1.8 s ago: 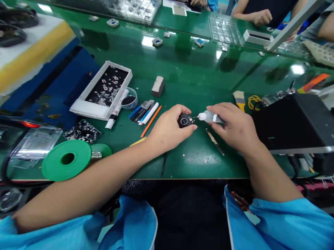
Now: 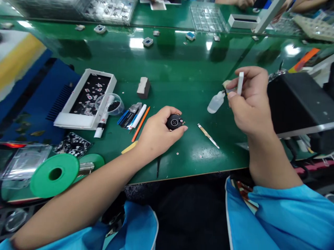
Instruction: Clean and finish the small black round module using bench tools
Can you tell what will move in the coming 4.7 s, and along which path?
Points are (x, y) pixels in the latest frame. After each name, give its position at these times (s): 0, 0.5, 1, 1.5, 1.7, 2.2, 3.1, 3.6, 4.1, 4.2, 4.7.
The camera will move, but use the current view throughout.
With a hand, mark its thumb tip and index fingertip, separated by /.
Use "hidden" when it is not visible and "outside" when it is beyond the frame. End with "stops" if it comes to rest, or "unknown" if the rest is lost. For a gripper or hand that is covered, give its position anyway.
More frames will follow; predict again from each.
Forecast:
small black round module: (175, 122) (176, 122) (177, 121) (180, 124) stops
flat white-grey file: (240, 83) (210, 107) (211, 104) (202, 111) (199, 116) (199, 116) (200, 121) (199, 119) (200, 118) stops
left hand: (185, 128)/(179, 116) (187, 128)/(178, 116) (190, 129)/(180, 116) (191, 132)/(183, 119) (190, 133)/(183, 120) (191, 134)/(184, 121) (191, 135)/(185, 121) (191, 136)/(185, 123) (193, 135)/(185, 121) stops
right hand: (229, 94)/(232, 73) (203, 111)/(208, 100) (207, 104)/(213, 103) (195, 118)/(195, 112) (192, 122)/(192, 119) (193, 121)/(192, 119) (193, 128)/(191, 126) (193, 125)/(191, 123) (194, 124)/(192, 122) stops

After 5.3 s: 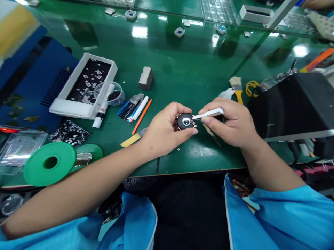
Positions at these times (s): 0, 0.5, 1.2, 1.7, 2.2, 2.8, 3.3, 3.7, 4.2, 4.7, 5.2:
small black round module: (185, 121) (185, 121) (184, 120) (186, 123) (186, 122) (186, 121) (185, 120) (185, 119) (185, 120) (185, 121) (201, 163)
flat white-grey file: (209, 113) (208, 112) (205, 116) (204, 117) (207, 116) (208, 113) (221, 102) (211, 112) (209, 116) (216, 108) (218, 108)
left hand: (197, 132)/(189, 115) (198, 131)/(189, 116) (196, 130)/(188, 115) (195, 133)/(189, 119) (197, 133)/(190, 116) (198, 134)/(190, 115) (197, 132)/(189, 112) (197, 131)/(190, 113) (197, 131)/(190, 114) (198, 132)/(190, 114) (211, 185)/(224, 158)
right hand: (200, 119)/(198, 119) (200, 119)/(199, 118) (198, 123)/(195, 121) (198, 122)/(195, 121) (199, 121)/(197, 121) (201, 119)/(198, 118) (211, 105)/(210, 104) (204, 117)/(199, 116) (201, 120)/(198, 121) (208, 112)/(205, 111) (211, 104)/(211, 115)

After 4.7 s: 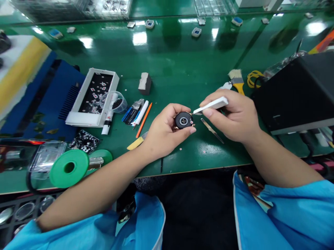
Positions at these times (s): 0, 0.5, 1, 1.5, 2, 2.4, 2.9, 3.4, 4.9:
small black round module: (183, 121) (198, 161) (186, 118) (188, 121) (188, 120) (187, 121) (187, 120) (186, 120) (188, 124)
flat white-grey file: (211, 106) (212, 106) (204, 112) (207, 109) (207, 110) (206, 111) (206, 110) (206, 110) (206, 116)
left hand: (196, 130)/(188, 114) (209, 183)/(218, 155) (194, 128)/(189, 109) (199, 128)/(189, 114) (197, 129)/(188, 116) (196, 128)/(188, 116) (195, 128)/(187, 116) (195, 127)/(187, 116) (197, 131)/(191, 119)
right hand: (203, 110)/(201, 110) (204, 102)/(207, 113) (190, 119)/(194, 120) (190, 111)/(200, 121) (191, 113)/(199, 120) (193, 113)/(197, 119) (194, 113)/(197, 119) (194, 113)/(197, 119) (198, 121)/(195, 116)

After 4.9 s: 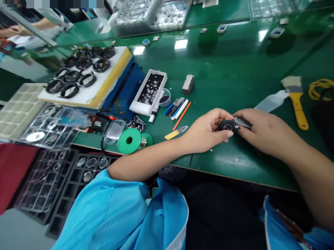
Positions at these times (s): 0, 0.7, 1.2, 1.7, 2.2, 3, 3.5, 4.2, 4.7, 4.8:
small black round module: (229, 126) (231, 148) (229, 147) (227, 145) stops
flat white-grey file: (243, 123) (230, 126) hidden hidden hidden (236, 129) stops
white paint marker: (156, 106) (156, 106) (156, 106) (154, 106) (180, 104) (266, 105) (312, 97) (262, 120) stops
white marker cap: (152, 118) (152, 118) (152, 118) (158, 118) (179, 117) (222, 121) (221, 114) (226, 132) stops
left hand: (236, 135)/(231, 122) (232, 150)/(240, 146) (235, 147)/(247, 137) (236, 146)/(245, 130) (234, 115)/(239, 122) (239, 124)/(222, 126) (227, 105)/(222, 121) (245, 139)/(226, 142) stops
right hand: (235, 126)/(231, 121) (226, 116)/(223, 109) (154, 118)/(153, 118) (150, 124)/(154, 124) (188, 126)/(177, 123) (279, 86)/(257, 109) (299, 78)/(309, 96) (249, 123)/(255, 126) stops

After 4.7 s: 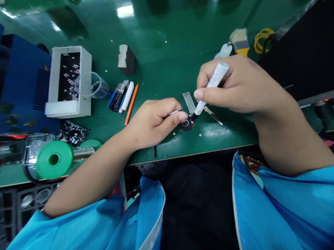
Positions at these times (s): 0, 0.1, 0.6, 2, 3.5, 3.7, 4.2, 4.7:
white paint marker: (210, 90) (211, 89) (210, 90) (211, 88) (216, 69) (213, 69) (209, 56) (199, 63)
white marker cap: (176, 112) (176, 112) (176, 112) (177, 113) (175, 101) (172, 102) (171, 78) (174, 74)
left hand: (195, 116)/(183, 123) (194, 115)/(183, 123) (193, 115)/(182, 123) (191, 116)/(182, 122) (191, 104)/(175, 109) (187, 102)/(176, 112) (179, 88)/(163, 72) (164, 89)/(174, 105)
right hand: (196, 97)/(203, 98) (198, 95)/(204, 98) (196, 96)/(203, 98) (196, 95)/(202, 96) (193, 68)/(199, 74) (190, 77)/(196, 74) (194, 44)/(209, 51) (184, 57)/(194, 61)

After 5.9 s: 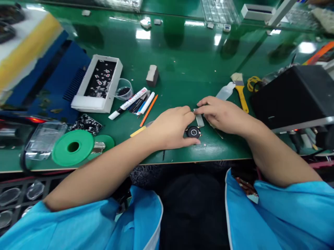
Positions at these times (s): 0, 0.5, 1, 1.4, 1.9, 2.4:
small black round module: (193, 132) (192, 125) (189, 114) stops
flat white-grey file: (199, 119) (203, 117) (208, 110) stops
thin metal blade tool with tan wrap: (216, 130) (212, 133) (207, 127) stops
left hand: (195, 143)/(191, 123) (192, 131)/(191, 122) (188, 120)/(189, 109) (186, 118)/(188, 106) (187, 120)/(188, 108) (187, 120)/(187, 109)
right hand: (206, 113)/(193, 114) (205, 119)/(198, 118) (208, 114)/(206, 113) (209, 116)/(203, 115) (206, 115)/(199, 115) (206, 116)/(199, 115)

